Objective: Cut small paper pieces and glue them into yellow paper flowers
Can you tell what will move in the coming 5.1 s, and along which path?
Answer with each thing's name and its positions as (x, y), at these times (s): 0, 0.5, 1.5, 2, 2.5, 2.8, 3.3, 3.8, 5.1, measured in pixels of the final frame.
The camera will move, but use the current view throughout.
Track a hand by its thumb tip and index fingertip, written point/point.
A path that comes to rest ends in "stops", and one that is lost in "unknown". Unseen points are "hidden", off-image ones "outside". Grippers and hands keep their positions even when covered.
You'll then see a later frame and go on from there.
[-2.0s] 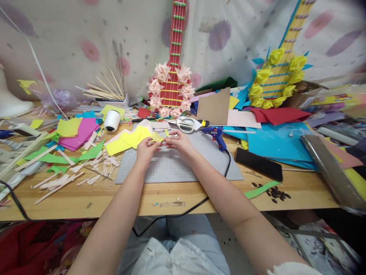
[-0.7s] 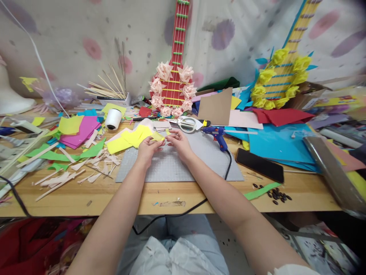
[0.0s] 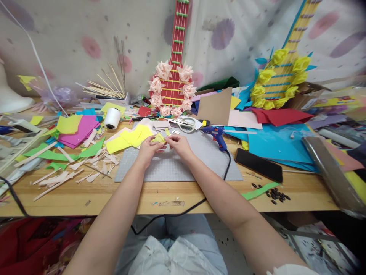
small yellow paper strip: (160, 138) (159, 139) (159, 139) (159, 139) (163, 141) (164, 142) (156, 136) (162, 133) (169, 134)
left hand: (165, 143)/(159, 136) (165, 143)/(159, 137) (166, 143)/(159, 133) (167, 144)/(159, 134) (170, 147)/(167, 139) (170, 147)/(165, 137) (161, 136)/(157, 131) (165, 132)/(165, 132) (175, 144)/(162, 126)
right hand: (164, 138)/(165, 141) (163, 138)/(164, 142) (165, 138)/(165, 142) (162, 141)/(164, 142) (162, 140)/(164, 142) (168, 131)/(169, 133) (163, 135)/(165, 136) (165, 134)/(169, 135) (174, 130)/(177, 133)

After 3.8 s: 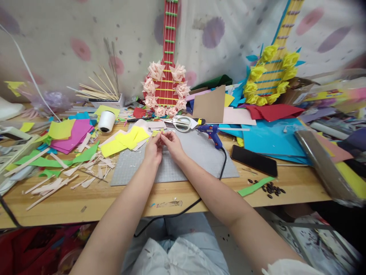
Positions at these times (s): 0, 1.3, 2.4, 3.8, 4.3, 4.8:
small yellow paper strip: (157, 134) (164, 134) (164, 147) (162, 144) (163, 145) (164, 146)
left hand: (160, 133)/(160, 132) (171, 144)/(157, 127) (166, 143)/(167, 144) (161, 138)/(162, 140) (163, 139)/(163, 141) (165, 140)/(164, 143)
right hand: (160, 135)/(164, 136) (169, 130)/(172, 133) (165, 141)/(166, 143) stops

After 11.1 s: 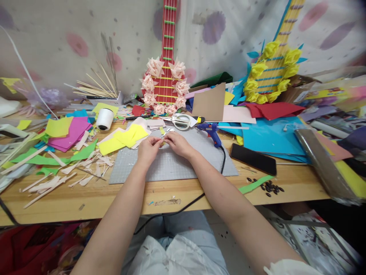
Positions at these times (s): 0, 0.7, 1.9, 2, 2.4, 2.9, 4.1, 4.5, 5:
small yellow paper strip: (162, 141) (163, 141) (162, 141) (162, 140) (162, 141) (161, 142) (150, 137) stops
blue hot glue gun: (210, 130) (210, 130) (210, 130) (210, 130) (210, 130) (210, 130) (210, 130) (210, 130) (204, 124)
left hand: (163, 141)/(163, 141) (165, 141)/(163, 143) (164, 139)/(160, 141) (163, 139)/(160, 141) (164, 140)/(160, 139) (161, 138)/(160, 138) (150, 138)/(138, 137) (149, 138)/(139, 138) (152, 139)/(142, 139)
right hand: (164, 140)/(164, 142) (164, 139)/(162, 141) (165, 140)/(163, 142) (165, 140)/(163, 142) (164, 139)/(163, 143) (164, 139)/(164, 142) (195, 144)/(201, 148) (209, 136)/(217, 134) (195, 132)/(196, 133)

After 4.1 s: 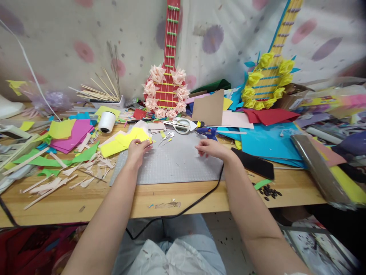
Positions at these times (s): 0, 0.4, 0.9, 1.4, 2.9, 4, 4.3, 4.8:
blue hot glue gun: (209, 134) (210, 134) (204, 129) (175, 145) stops
right hand: (195, 147)/(201, 152) (208, 140)/(217, 138) (196, 136)/(196, 137) (172, 151)/(171, 149) (172, 149)/(172, 147) (172, 150)/(171, 147) (172, 150)/(171, 146) (171, 152)/(171, 149)

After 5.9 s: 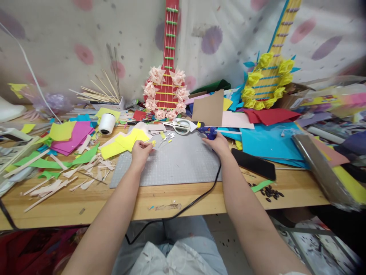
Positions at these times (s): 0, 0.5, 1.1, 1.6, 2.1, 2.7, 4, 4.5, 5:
small yellow paper strip: (153, 143) (160, 145) (158, 145) (160, 147) (160, 146) (156, 145) stops
left hand: (154, 144)/(144, 144) (160, 146)/(151, 146) (162, 148)/(151, 146) (162, 149)/(151, 146) (162, 150)/(150, 144) (159, 146)/(153, 142) (154, 144)/(142, 143) (152, 141)/(140, 143) (156, 144)/(144, 144)
right hand: (204, 139)/(211, 135) (178, 142)/(178, 145) (159, 146)/(160, 144) (160, 147)/(161, 145) (160, 146)/(160, 143) (155, 143)/(161, 146) (175, 129)/(178, 133) (160, 139)/(165, 146) (156, 142)/(164, 137)

